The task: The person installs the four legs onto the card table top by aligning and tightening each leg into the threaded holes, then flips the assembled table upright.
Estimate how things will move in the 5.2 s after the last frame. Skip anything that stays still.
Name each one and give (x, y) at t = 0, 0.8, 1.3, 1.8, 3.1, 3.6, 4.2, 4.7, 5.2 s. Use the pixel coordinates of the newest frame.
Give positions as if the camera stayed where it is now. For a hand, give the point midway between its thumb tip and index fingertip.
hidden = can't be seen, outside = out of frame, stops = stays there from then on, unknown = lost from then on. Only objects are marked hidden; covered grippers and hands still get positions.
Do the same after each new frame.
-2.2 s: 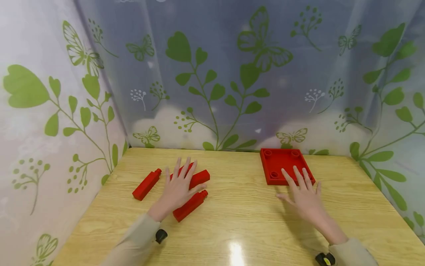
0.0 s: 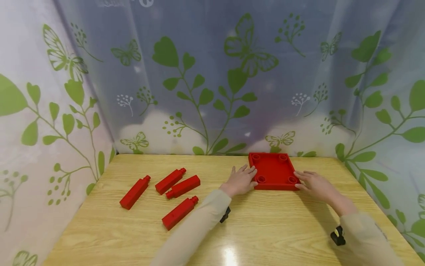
red square table top: (274, 171) (264, 177) (257, 183) (252, 186) (236, 194) (232, 197) stops
left hand: (255, 174) (245, 182) (236, 188) (231, 192) (215, 200) (211, 203) unknown
right hand: (290, 177) (281, 184) (275, 189) (270, 193) (256, 200) (252, 203) stops

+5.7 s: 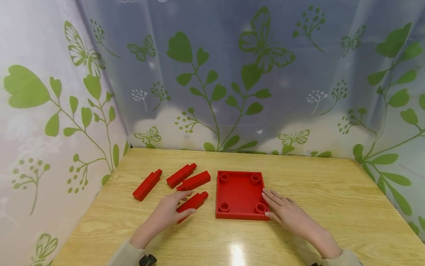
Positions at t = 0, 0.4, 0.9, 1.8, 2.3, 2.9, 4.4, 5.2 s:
red table leg: (191, 205) (190, 205) (189, 205) (191, 183) (193, 185) (212, 173) (256, 160) (257, 166)
left hand: (195, 198) (191, 205) (188, 203) (190, 183) (198, 174) (216, 163) (259, 153) (261, 158)

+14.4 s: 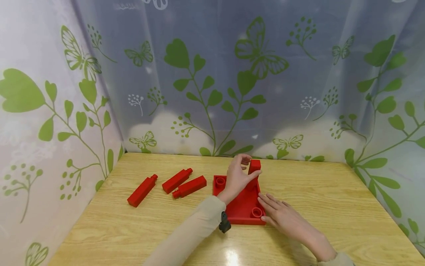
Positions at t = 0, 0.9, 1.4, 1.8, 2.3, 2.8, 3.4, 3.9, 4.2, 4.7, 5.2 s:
left hand: (254, 163) (254, 163) (253, 163) (253, 163) (254, 164) (253, 164) (239, 163) (216, 166) (205, 171) (196, 178) (200, 180)

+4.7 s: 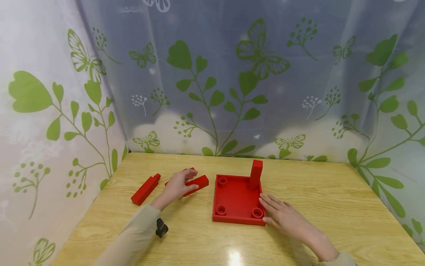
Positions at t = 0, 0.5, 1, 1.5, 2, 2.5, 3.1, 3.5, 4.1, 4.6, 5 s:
red table leg: (193, 185) (193, 185) (192, 181) (195, 175) (205, 166) (217, 162) (222, 167) (222, 169) stops
left hand: (199, 177) (202, 179) (199, 176) (198, 167) (205, 158) (217, 155) (222, 159) (222, 161) (225, 161) stops

